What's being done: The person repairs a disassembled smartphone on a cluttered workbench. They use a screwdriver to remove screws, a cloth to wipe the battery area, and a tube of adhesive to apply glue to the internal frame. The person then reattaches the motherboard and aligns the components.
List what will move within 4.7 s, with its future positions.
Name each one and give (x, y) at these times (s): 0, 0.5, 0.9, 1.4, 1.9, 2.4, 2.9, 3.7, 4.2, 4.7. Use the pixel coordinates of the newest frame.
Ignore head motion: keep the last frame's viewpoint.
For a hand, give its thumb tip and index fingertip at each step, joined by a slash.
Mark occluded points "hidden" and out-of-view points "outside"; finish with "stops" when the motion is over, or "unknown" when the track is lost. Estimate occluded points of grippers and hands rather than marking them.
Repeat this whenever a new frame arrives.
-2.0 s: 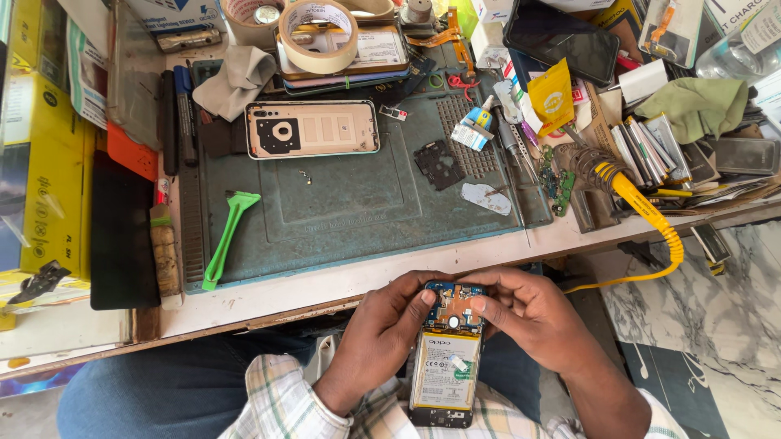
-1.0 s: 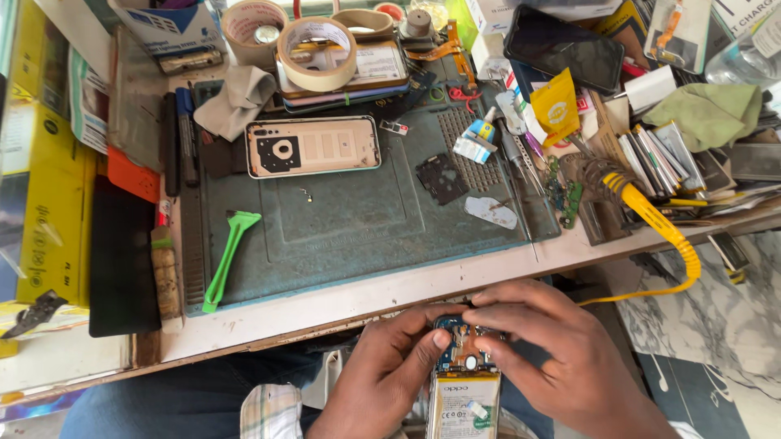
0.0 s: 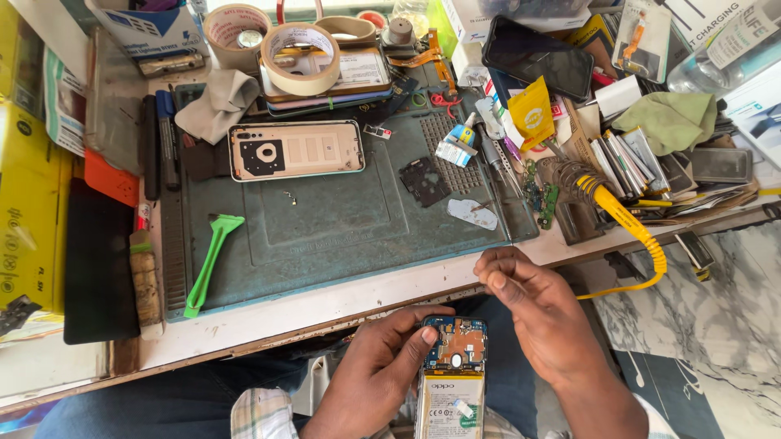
left hand: (435, 334)/(452, 323) (432, 330)/(450, 319) (428, 328)/(446, 309) (421, 325)/(444, 314) (433, 346)/(431, 364) (440, 360)/(426, 382) (430, 361)/(424, 370) (436, 347)/(452, 335) (444, 352)/(453, 348) (437, 339)/(451, 341)
right hand: (496, 281)/(482, 274) (505, 263)/(509, 267) (492, 337)/(475, 320) (484, 332)/(470, 324) (477, 334)/(464, 319) (446, 335)/(448, 328) (448, 335)/(445, 329) (499, 344)/(492, 324) (494, 330)/(489, 328) (498, 334)/(492, 333)

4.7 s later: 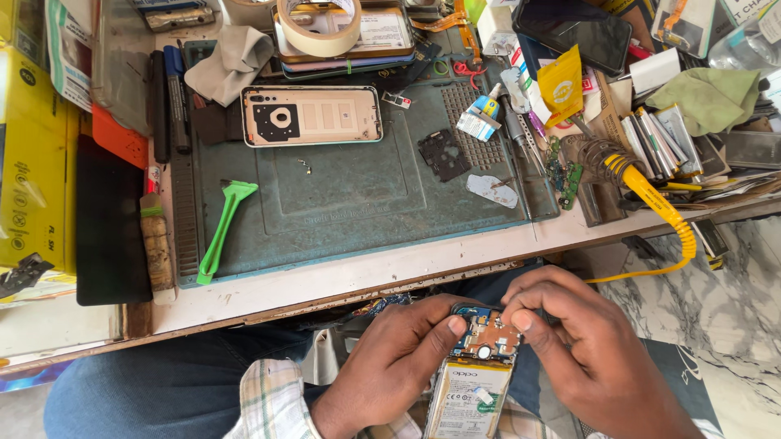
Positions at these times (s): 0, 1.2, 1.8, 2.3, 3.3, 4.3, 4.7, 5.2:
opened Oppo smartphone with exposed battery and motherboard: (473, 380) (472, 378) (486, 379) (485, 382) (469, 363) (470, 358) (463, 353) (464, 343)
left hand: (461, 321)/(472, 324) (458, 322)/(442, 342) (479, 346)/(461, 353) (480, 347)/(466, 354) (464, 320)/(446, 336) (466, 327)/(472, 316) (458, 318)/(457, 314) (456, 308)/(459, 304)
right hand: (522, 318)/(515, 317) (514, 332)/(500, 326) (484, 324)/(479, 314) (488, 331)/(494, 323) (511, 317)/(488, 303) (508, 315)/(485, 301) (501, 326)/(473, 294) (483, 325)/(468, 299)

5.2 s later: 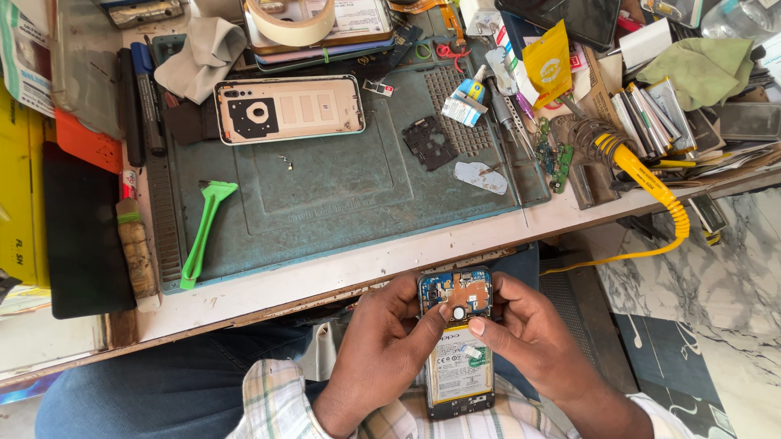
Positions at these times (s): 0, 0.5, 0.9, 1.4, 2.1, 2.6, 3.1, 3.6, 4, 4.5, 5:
opened Oppo smartphone with exposed battery and motherboard: (458, 344) (460, 338) (456, 338) (460, 339) (461, 338) (464, 333) (461, 331) stops
left hand: (448, 310)/(451, 304) (449, 314)/(444, 313) (447, 312)/(438, 313) (451, 311)/(448, 310) (452, 312)/(451, 307) (453, 323)/(456, 293) (448, 318)/(454, 297) (445, 315)/(450, 288) (446, 316)/(447, 296) stops
right hand: (477, 324)/(461, 297) (473, 318)/(466, 296) (474, 323)/(462, 297) (474, 317)/(465, 301) (473, 317)/(463, 300) (475, 313)/(468, 299) (474, 316)/(468, 301) (470, 318)/(463, 298) (483, 315)/(469, 299) (485, 313)/(472, 301) (480, 305)/(470, 291)

